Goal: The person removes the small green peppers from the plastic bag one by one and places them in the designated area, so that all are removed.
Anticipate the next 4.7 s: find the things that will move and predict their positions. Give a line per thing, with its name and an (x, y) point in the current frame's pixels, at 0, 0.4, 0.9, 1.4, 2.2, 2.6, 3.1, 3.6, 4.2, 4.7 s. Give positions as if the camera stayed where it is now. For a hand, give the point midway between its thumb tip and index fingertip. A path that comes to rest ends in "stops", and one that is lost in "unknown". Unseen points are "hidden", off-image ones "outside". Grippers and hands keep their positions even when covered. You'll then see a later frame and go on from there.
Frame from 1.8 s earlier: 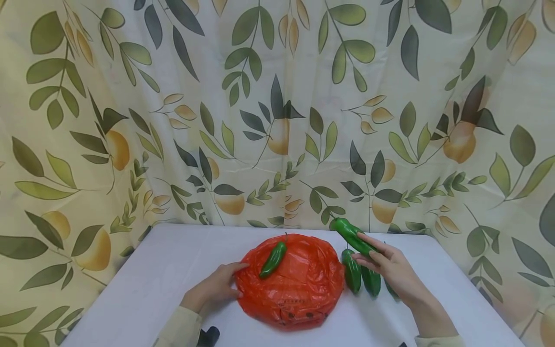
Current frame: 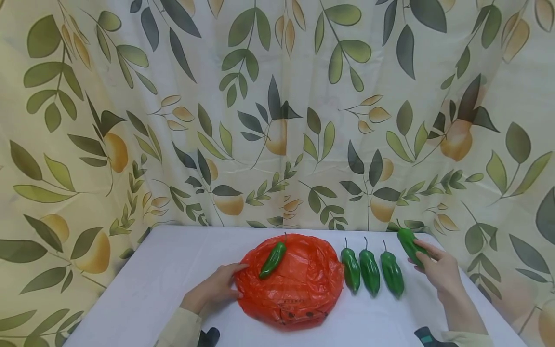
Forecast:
green pepper: (412, 248) (413, 261) (413, 273) stops
right hand: (427, 245) (427, 258) (428, 270) (428, 272) (425, 257) (415, 250) (395, 249) (381, 250) (368, 253) (357, 255)

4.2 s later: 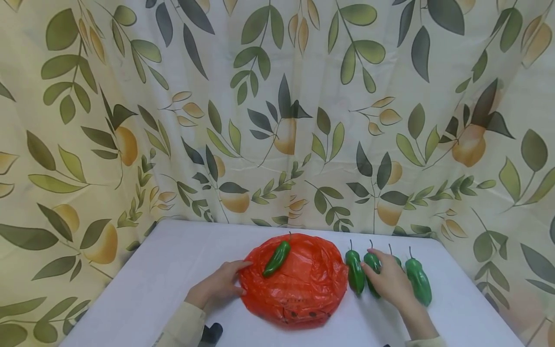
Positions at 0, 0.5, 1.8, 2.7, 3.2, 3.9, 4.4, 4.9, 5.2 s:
green pepper: (277, 258) (277, 258) (277, 258) (277, 258) (279, 257) (289, 258) (297, 254) (303, 254) (309, 254)
right hand: (374, 256) (363, 258) (293, 259) (279, 260) (280, 260) (295, 260) (305, 259) (311, 255) (315, 252)

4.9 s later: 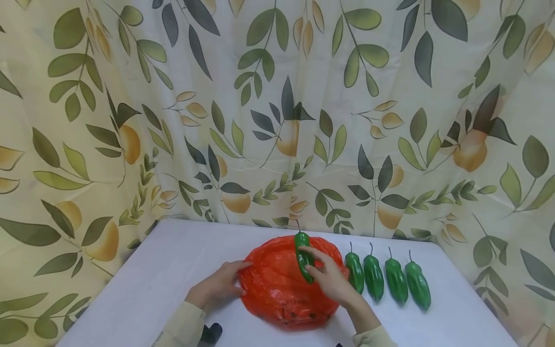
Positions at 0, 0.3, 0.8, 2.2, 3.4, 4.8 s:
green pepper: (304, 255) (309, 255) (313, 254) (349, 245) (387, 251) (440, 273)
right hand: (311, 257) (315, 254) (319, 253) (355, 245) (392, 255) (444, 266)

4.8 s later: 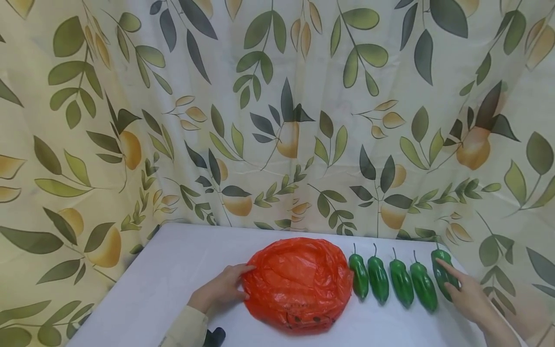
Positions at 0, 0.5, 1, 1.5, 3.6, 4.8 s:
green pepper: (446, 274) (445, 279) (447, 285) stops
right hand: (450, 267) (452, 273) (456, 279) (453, 282) (462, 276) (431, 259)

